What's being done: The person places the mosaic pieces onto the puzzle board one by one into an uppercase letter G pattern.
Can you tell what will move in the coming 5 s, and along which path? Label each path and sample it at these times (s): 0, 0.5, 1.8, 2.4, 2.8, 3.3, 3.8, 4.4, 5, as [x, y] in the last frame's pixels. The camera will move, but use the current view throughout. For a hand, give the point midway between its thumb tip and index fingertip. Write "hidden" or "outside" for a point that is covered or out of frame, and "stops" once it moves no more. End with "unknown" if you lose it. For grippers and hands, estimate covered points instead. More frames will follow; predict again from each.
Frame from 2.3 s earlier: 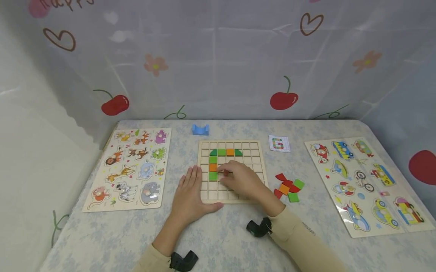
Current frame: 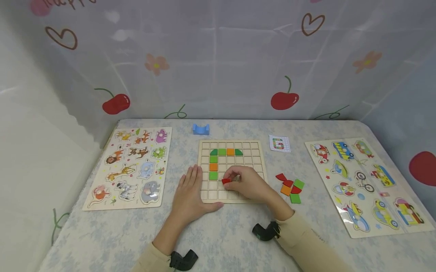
red quarter-circle tile: [226, 181] [213, 182] stops
light green square tile: [298, 184] [298, 184] [298, 184] [298, 184] [299, 183] [299, 182] [299, 180] [263, 177] [226, 180]
right hand: [226, 184] [213, 184] [214, 188] [243, 180] [280, 178] [296, 183] [297, 181] [264, 178] [226, 182]

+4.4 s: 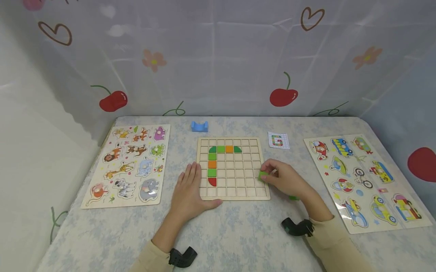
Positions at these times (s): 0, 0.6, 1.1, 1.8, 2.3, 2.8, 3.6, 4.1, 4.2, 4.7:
light green square tile: [262, 175] [225, 177] [221, 181] stops
orange square tile: [285, 187] [285, 187] [285, 187] [285, 187] [285, 187] [285, 185] [283, 186] [277, 183] [272, 181] [239, 180]
right hand: [263, 175] [225, 179] [221, 182] [221, 184] [234, 184] [280, 185] [284, 188] [277, 184] [272, 182] [240, 181]

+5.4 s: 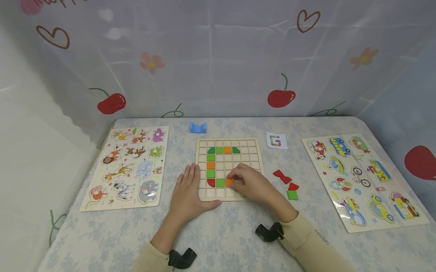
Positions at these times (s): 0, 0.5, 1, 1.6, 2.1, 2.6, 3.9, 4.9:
red quarter-circle tile: [278, 174] [278, 174] [278, 174] [278, 173] [272, 175] [256, 177] [238, 182] [239, 182]
right hand: [230, 183] [242, 183] [279, 179] [278, 175] [274, 176] [256, 178] [240, 185] [291, 194]

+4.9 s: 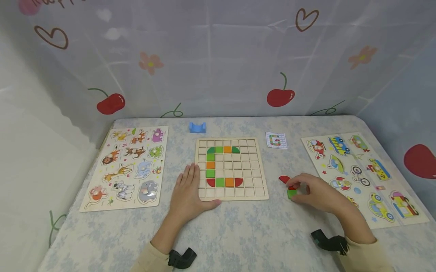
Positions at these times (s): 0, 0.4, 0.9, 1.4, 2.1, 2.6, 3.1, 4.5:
light green square tile: [292, 193] [291, 194] [288, 192] [268, 180] [240, 172] stops
right hand: [291, 193] [291, 196] [287, 194] [267, 182] [238, 172] [237, 174] [257, 176] [282, 179]

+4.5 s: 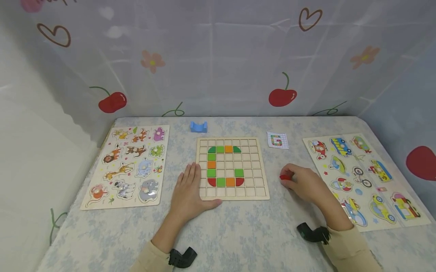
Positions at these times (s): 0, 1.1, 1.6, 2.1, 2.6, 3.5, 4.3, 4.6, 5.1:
red quarter-circle tile: [285, 178] [239, 163] stops
red quarter-circle tile: [294, 186] [294, 186] [294, 186] [294, 186] [294, 185] [283, 182] [281, 183] [280, 182] [267, 173]
right hand: [283, 180] [238, 164] [238, 165] [257, 168] [292, 185] [283, 183] [282, 184] [281, 183] [268, 174]

